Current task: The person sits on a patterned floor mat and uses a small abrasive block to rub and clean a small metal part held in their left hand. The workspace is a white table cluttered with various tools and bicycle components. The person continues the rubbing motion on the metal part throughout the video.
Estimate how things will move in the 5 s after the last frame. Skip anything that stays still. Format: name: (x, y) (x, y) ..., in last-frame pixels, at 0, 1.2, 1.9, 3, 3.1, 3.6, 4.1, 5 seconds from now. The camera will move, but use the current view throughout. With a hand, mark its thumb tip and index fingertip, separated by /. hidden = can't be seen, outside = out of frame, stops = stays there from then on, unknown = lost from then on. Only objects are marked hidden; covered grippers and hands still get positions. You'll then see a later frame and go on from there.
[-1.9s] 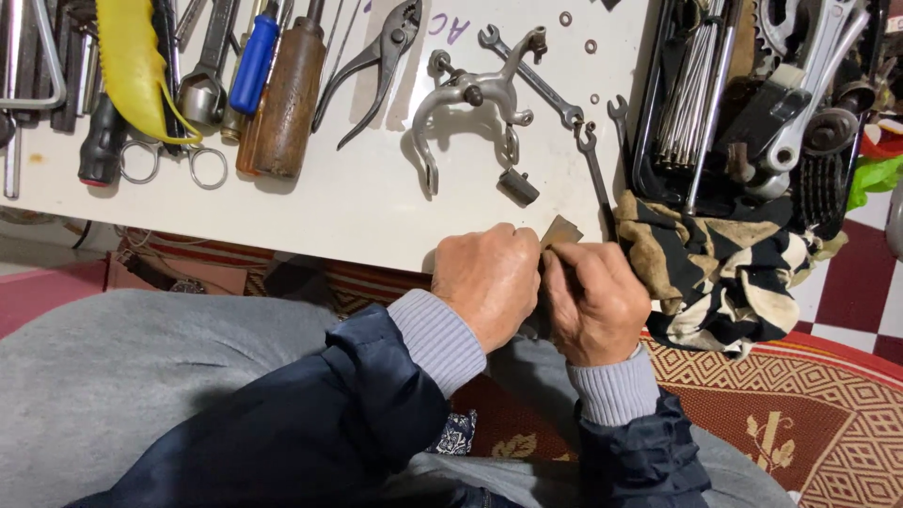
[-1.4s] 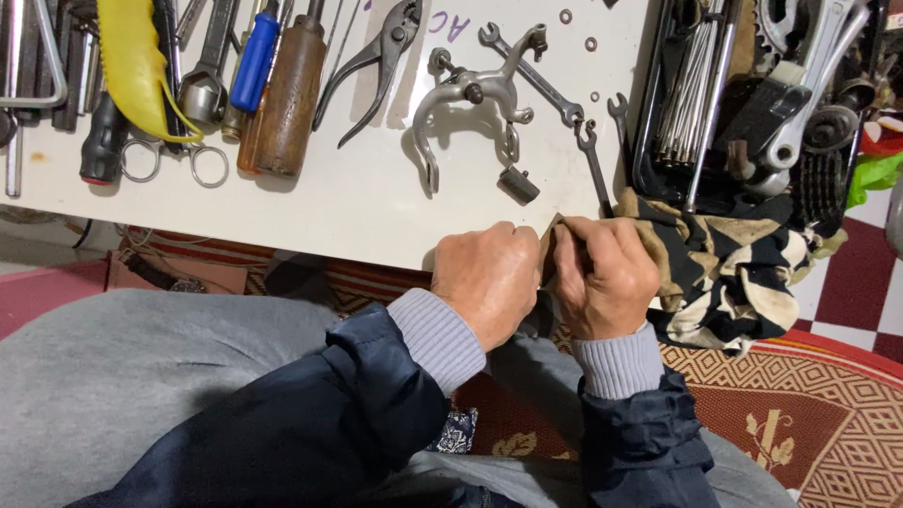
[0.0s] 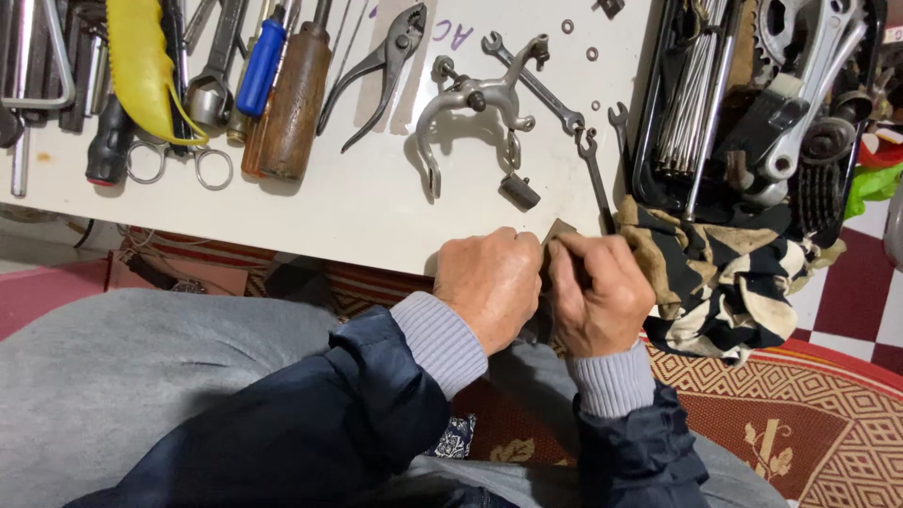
right hand: (556, 239)/(556, 237) (563, 231)/(557, 226) (611, 256)/(597, 244) (556, 252)/(562, 242) (556, 250)/(561, 241) (559, 238)/(559, 234) (553, 245)/(555, 241) (546, 249)/(550, 242)

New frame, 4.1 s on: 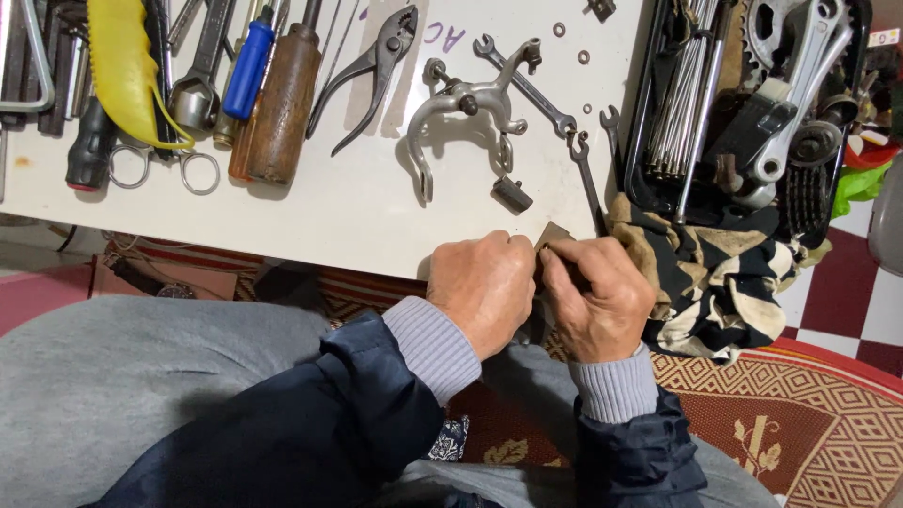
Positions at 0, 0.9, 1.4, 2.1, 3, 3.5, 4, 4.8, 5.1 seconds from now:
right hand: (545, 247)/(547, 243) (539, 251)/(543, 245) (556, 233)/(559, 232) (542, 275)/(541, 267) (548, 253)/(547, 249) (536, 275)/(535, 274) (549, 251)/(550, 247) (548, 261)/(551, 255) (546, 263)/(553, 257)

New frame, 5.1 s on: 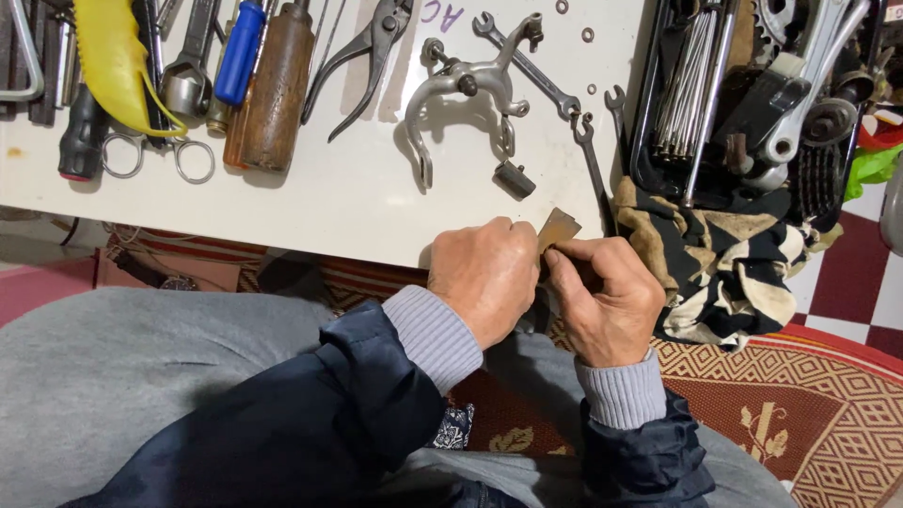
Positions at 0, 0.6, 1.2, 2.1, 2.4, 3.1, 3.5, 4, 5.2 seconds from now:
small metal washer: hidden hidden hidden hidden hidden (609, 248) (580, 244) (556, 247) hidden
right hand: (550, 250)/(556, 245) (557, 237)/(563, 233) (560, 240)/(558, 240) (543, 264)/(547, 260) (544, 266)/(547, 263) (615, 260)/(602, 247) (580, 246)/(590, 236) (560, 247)/(565, 241) (559, 245)/(562, 242)

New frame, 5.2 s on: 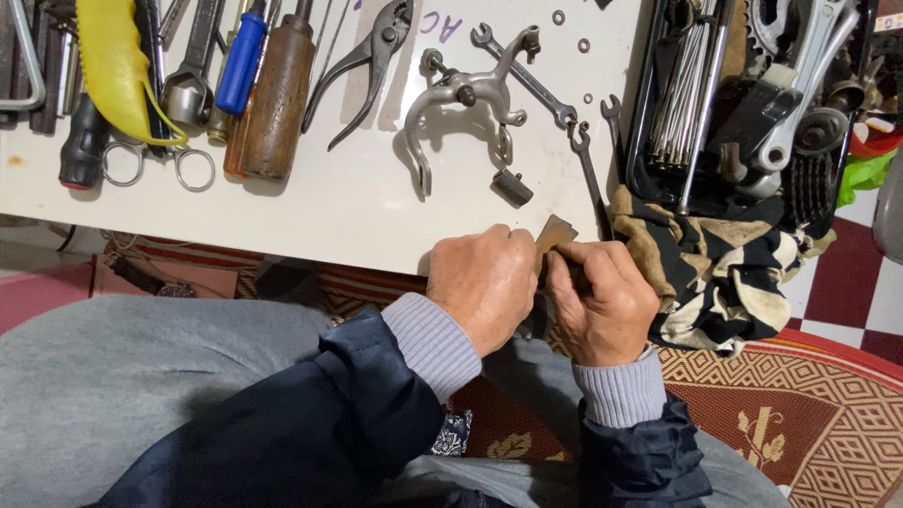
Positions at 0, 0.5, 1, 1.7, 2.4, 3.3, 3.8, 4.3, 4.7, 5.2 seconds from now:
small metal washer: hidden hidden hidden hidden hidden (562, 233) (562, 240) (553, 257) (556, 251) (547, 269)
right hand: (555, 252)/(557, 248) (559, 246)/(558, 242) (557, 250)/(558, 242) (558, 247)/(555, 242) (555, 244)/(558, 238) (558, 240)/(563, 232) (563, 242)/(565, 233) (551, 263)/(554, 258) (556, 257)/(558, 254) (548, 275)/(548, 269)

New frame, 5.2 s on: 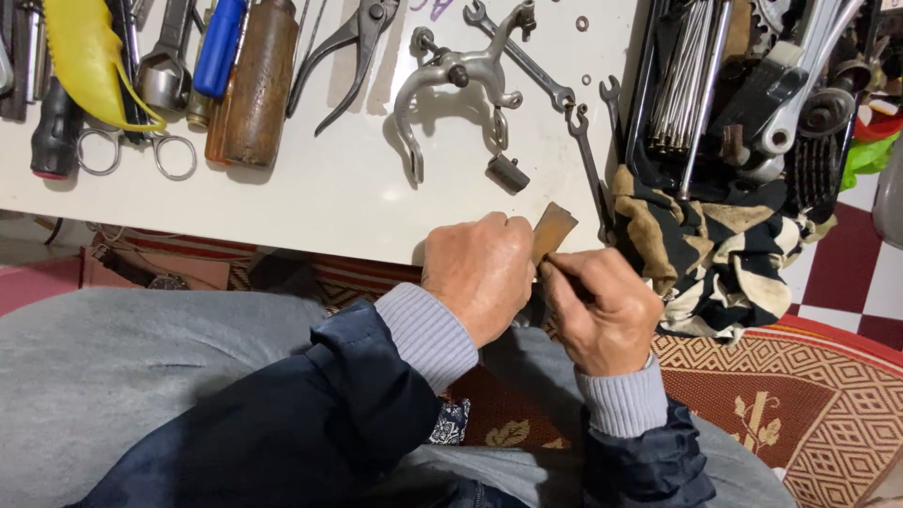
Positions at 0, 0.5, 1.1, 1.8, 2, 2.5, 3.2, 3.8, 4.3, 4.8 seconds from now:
right hand: (545, 265)/(546, 258) (544, 267)/(547, 261) (539, 259)/(540, 255) (544, 257)/(546, 248) (538, 252)/(541, 244) (538, 254)/(538, 246) (547, 241)/(544, 230) (534, 252)/(534, 245) (546, 229)/(551, 216) (547, 234)/(555, 223)

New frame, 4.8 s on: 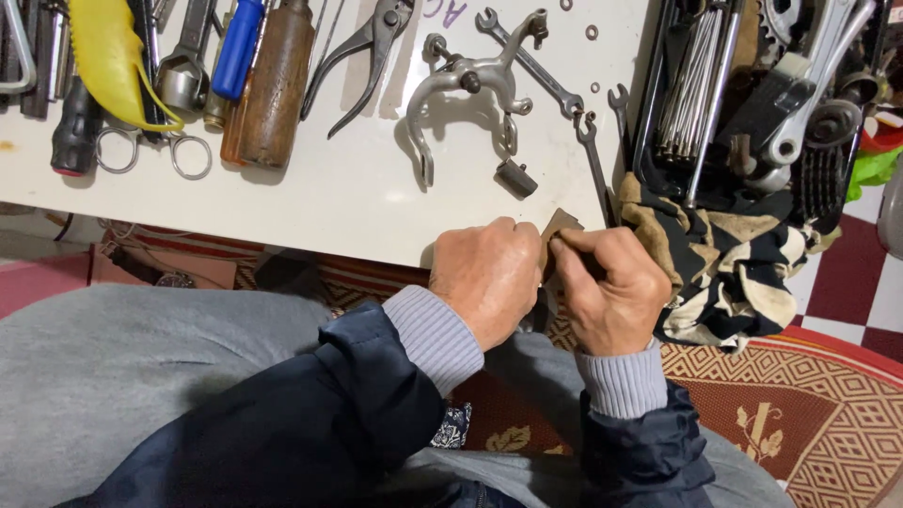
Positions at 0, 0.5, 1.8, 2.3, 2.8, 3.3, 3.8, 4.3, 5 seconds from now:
flat brown abrasive block: (556, 231) (552, 234) (553, 231) (553, 235) (555, 244) (547, 249) (558, 246) stops
small metal washer: hidden (554, 236) (553, 235) (560, 234) (572, 219) (548, 180) stops
small metal washer: (591, 31) (591, 31) (591, 31) (591, 31) (591, 31) (591, 31) (591, 31) (593, 32) (595, 77)
right hand: (554, 240)/(563, 229) (554, 238)/(560, 232) (555, 233)/(563, 229) (561, 235)/(569, 226) (577, 220)/(584, 214) (559, 180)/(562, 175) (650, 78)/(656, 69) (600, 29)/(607, 23) (599, 82)/(607, 86)

